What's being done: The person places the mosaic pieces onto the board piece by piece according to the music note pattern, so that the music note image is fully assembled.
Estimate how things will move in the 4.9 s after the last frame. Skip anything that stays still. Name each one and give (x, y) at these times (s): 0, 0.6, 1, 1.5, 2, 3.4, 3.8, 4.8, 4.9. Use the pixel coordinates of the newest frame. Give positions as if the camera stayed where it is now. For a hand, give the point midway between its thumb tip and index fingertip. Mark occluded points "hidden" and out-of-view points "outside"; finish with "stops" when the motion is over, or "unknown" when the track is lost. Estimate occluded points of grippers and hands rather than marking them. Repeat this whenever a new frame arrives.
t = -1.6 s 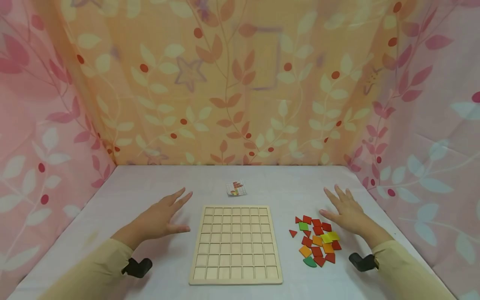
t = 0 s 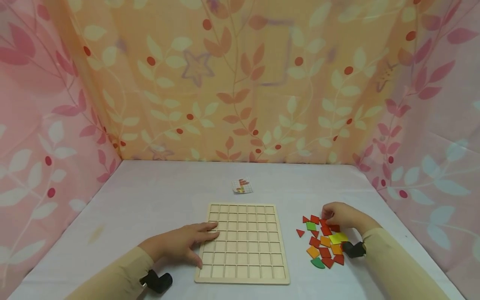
red square tile: (324, 223) (324, 223) (324, 222) (317, 214) (262, 203) (242, 208) stops
right hand: (324, 224) (326, 224) (325, 225) (316, 215) (264, 203) (241, 208) (243, 207) (303, 212) (303, 216)

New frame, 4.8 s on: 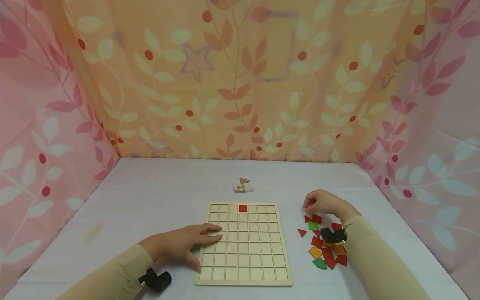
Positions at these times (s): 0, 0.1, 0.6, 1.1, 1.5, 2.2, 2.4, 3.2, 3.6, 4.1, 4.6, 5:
red triangle tile: (307, 219) (307, 219) (306, 218) (304, 215) (285, 205) (254, 207) (253, 207) stops
right hand: (305, 212) (305, 215) (305, 221) (303, 218) (284, 207) (254, 208) (251, 208) (251, 210) (251, 211) (269, 206) (300, 209) (312, 220)

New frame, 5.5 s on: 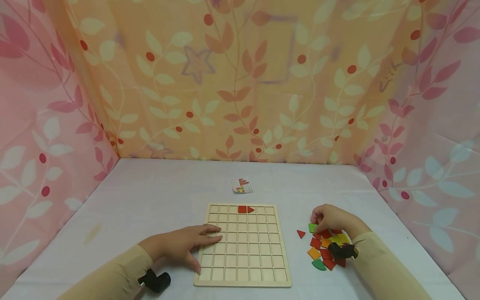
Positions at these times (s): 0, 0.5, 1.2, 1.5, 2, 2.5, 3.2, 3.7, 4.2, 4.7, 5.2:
light green square tile: (313, 227) (311, 226) (282, 215) (264, 212) (245, 215) stops
right hand: (313, 230) (311, 225) (280, 214) (263, 211) (245, 213) (242, 217) (246, 213) (276, 211) (313, 220) (333, 236) (337, 244)

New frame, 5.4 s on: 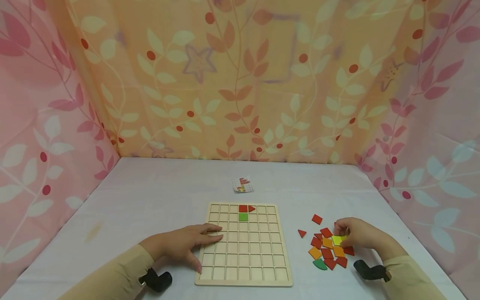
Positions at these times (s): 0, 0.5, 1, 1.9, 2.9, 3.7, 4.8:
yellow square tile: (337, 240) (329, 232) (294, 215) (253, 214) stops
right hand: (339, 243) (328, 233) (294, 215) (254, 214) (254, 216) (295, 218) (298, 233)

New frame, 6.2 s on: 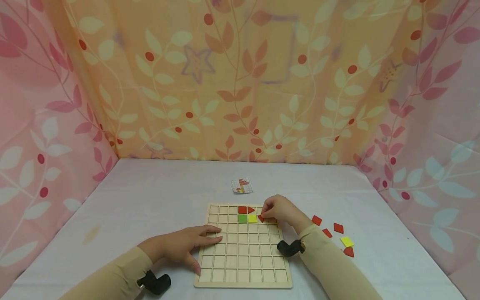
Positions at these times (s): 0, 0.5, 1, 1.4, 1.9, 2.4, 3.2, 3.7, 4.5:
red square tile: (317, 220) (317, 220) (317, 220) (317, 220) (317, 220) (317, 220) (316, 220) (304, 215) (254, 219)
right hand: (261, 217) (261, 220) (263, 221) (264, 220) (287, 211) (310, 217) (317, 224) (305, 216) (253, 217)

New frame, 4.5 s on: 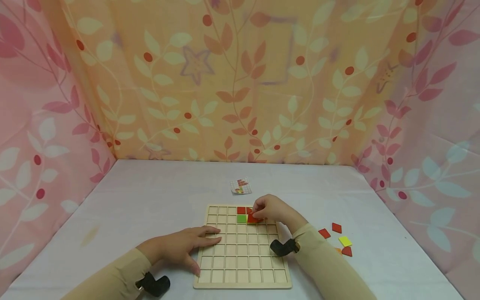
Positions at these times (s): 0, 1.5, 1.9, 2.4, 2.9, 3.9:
red square tile: (253, 219) (242, 228) stops
orange square tile: (325, 243) (325, 243) (325, 243) (325, 243) (321, 240) (314, 234)
right hand: (252, 217) (246, 224) (271, 219) (302, 227) (319, 242) (313, 234)

